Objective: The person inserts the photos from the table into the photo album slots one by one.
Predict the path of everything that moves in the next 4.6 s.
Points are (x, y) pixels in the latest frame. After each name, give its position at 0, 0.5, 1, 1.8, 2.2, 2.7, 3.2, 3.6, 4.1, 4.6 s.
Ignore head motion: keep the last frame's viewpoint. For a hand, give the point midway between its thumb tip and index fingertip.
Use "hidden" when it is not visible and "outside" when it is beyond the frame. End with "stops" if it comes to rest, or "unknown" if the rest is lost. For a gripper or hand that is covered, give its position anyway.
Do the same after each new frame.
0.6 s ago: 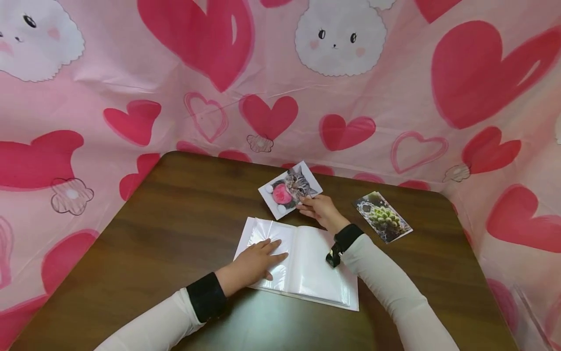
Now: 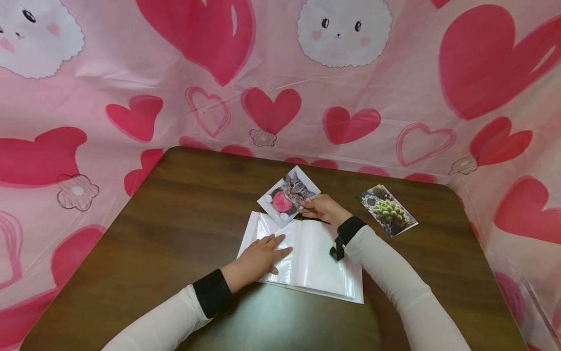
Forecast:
kitten photo with pink heart: (288, 196) (286, 203) (286, 202) (287, 202) (285, 204) (283, 204) (273, 221) (270, 239) (266, 250) (266, 250)
left hand: (282, 263) (280, 265) (281, 266) (274, 260) (272, 258) (271, 257) (276, 272) (274, 278) stops
right hand: (298, 204) (297, 209) (297, 209) (298, 205) (296, 208) (293, 209) (283, 211) (278, 211) (293, 212) (385, 207)

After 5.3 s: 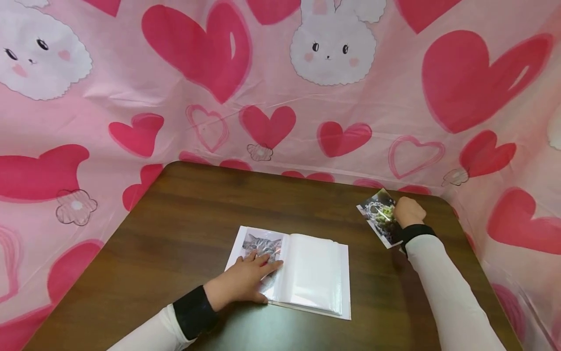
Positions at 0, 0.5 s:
green succulent photo: (383, 218) (378, 202)
left hand: (271, 284) (313, 284)
right hand: (396, 211) (385, 198)

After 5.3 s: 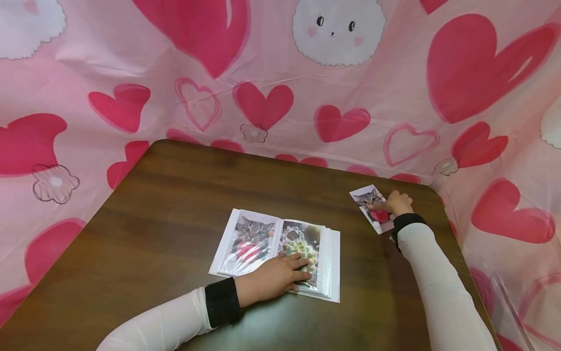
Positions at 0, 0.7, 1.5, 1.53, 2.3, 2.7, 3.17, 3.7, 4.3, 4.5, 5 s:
kitten photo with pink heart: (374, 209) (368, 207) (300, 184) (297, 184) (280, 181) (277, 182) (274, 193) (268, 207) (267, 213) (264, 223) (260, 238)
left hand: (303, 285) (314, 269) (235, 258) (235, 259) (261, 266) (262, 265) (262, 265) (261, 265) (255, 271) stops
right hand: (381, 202) (374, 199) (311, 184) (309, 185) (287, 190) (283, 193) (283, 202) (280, 211) (273, 195) (269, 199) (264, 210)

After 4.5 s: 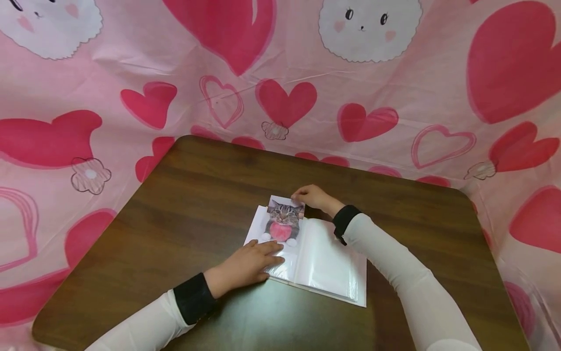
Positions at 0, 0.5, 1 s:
kitten photo with pink heart: (283, 222) (279, 237) hidden
right hand: (289, 198) (283, 209) unknown

